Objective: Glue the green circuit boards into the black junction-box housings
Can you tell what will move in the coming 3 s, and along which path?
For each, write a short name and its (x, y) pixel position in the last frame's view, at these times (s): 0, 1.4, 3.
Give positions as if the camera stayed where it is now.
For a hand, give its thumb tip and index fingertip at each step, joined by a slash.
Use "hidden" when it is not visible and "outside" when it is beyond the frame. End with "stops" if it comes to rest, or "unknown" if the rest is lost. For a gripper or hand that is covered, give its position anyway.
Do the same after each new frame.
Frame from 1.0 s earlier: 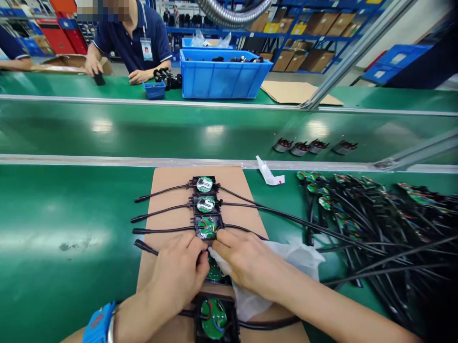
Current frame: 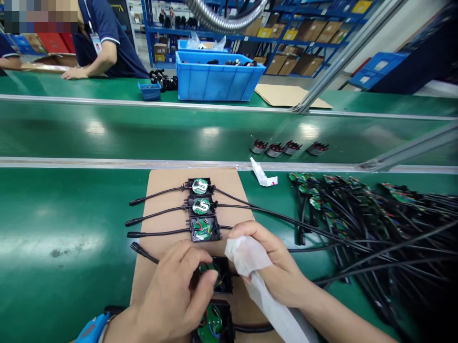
white wiping cloth: (261, 281) (230, 287) outside
left hand: (209, 273)/(213, 266) (200, 275)/(206, 265) outside
right hand: (236, 250)/(230, 242) (226, 271)/(216, 269) unknown

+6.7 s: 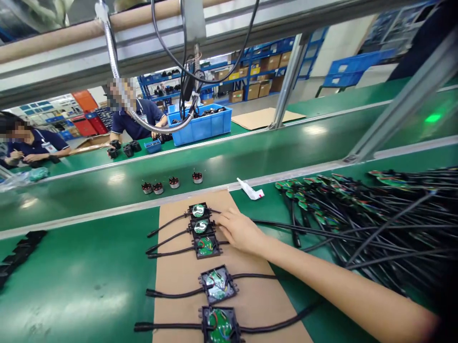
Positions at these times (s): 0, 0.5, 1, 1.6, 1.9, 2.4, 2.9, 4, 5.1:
right hand: (223, 227)/(218, 230) (228, 229)/(221, 231) (218, 232)/(213, 236) (214, 234)/(209, 235) (214, 233)/(209, 235) (214, 234)/(209, 235) (213, 236)/(216, 240) (215, 227)/(216, 234) (219, 227)/(215, 234)

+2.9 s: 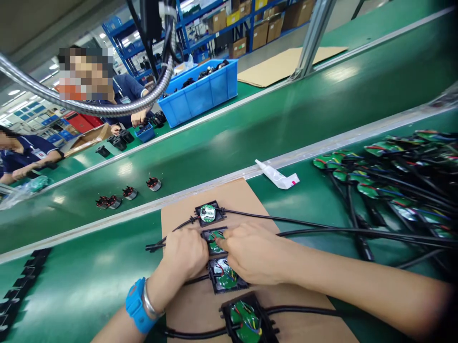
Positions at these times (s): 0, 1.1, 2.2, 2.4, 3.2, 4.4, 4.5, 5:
black junction box with green board and cables: (215, 241) (216, 244) (221, 243) (219, 251) stops
left hand: (198, 240)/(197, 244) (209, 256)/(221, 255) (211, 254)/(227, 242) (207, 252)/(225, 242) (193, 218)/(193, 222) (191, 217)/(192, 228) (191, 218)/(193, 224) (190, 223)/(193, 228)
right hand: (230, 253)/(233, 255) (230, 240)/(233, 247) (236, 238)/(231, 243) (235, 235)/(234, 243) (220, 208)/(224, 215) (216, 214)/(210, 217) stops

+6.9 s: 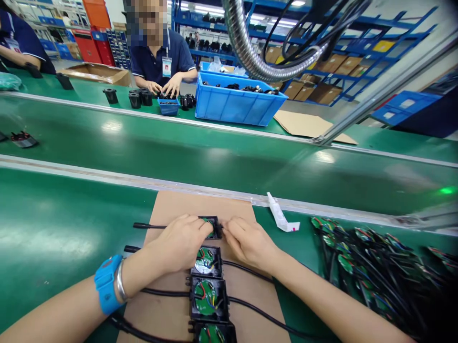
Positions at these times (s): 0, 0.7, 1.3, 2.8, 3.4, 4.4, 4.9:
black junction box with green board and cables: (209, 228) (210, 229) (211, 229) (206, 231) (206, 231) (204, 229) (184, 141)
black junction box with green board and cables: (206, 261) (206, 261) (206, 261) (206, 261) (206, 261) (212, 248) (189, 147)
black junction box with green board and cables: (208, 298) (208, 298) (208, 298) (208, 298) (208, 298) (198, 253) (181, 150)
black junction box with green board and cables: (214, 334) (214, 334) (214, 334) (214, 334) outside (196, 295) (182, 164)
black junction box with green board and cables: hidden hidden hidden outside outside (195, 275) (181, 156)
left hand: (196, 239)/(207, 236) (198, 239)/(214, 233) (200, 236)/(216, 230) outside outside (150, 248)/(157, 248) (160, 155)/(158, 147)
right hand: (228, 228)/(228, 236) (225, 231)/(223, 235) (227, 228)/(219, 231) outside outside (340, 316)/(312, 290) unknown

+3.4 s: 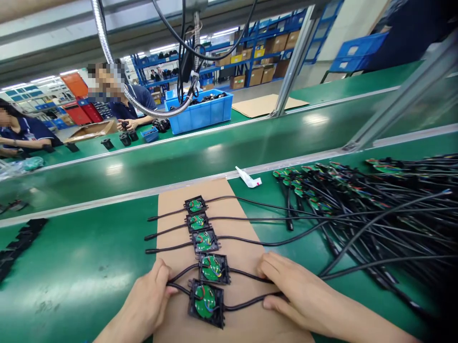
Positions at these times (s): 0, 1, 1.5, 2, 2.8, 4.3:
black junction box with green board and cables: (195, 205) (194, 204) (167, 156) (157, 158) hidden hidden
black junction box with green board and cables: (198, 222) (203, 214) (172, 158) (160, 161) hidden hidden
black junction box with green board and cables: (205, 241) (196, 222) (167, 162) (160, 166) hidden hidden
black junction box with green board and cables: (213, 269) (203, 248) (172, 171) (166, 173) hidden hidden
black junction box with green board and cables: (207, 302) (197, 234) (169, 166) (162, 169) hidden hidden
left hand: (167, 280)/(171, 284) (164, 228)/(169, 229) (154, 170)/(152, 166) (97, 226)/(92, 216) outside outside
right hand: (270, 297)/(264, 284) (292, 224)/(276, 217) unknown

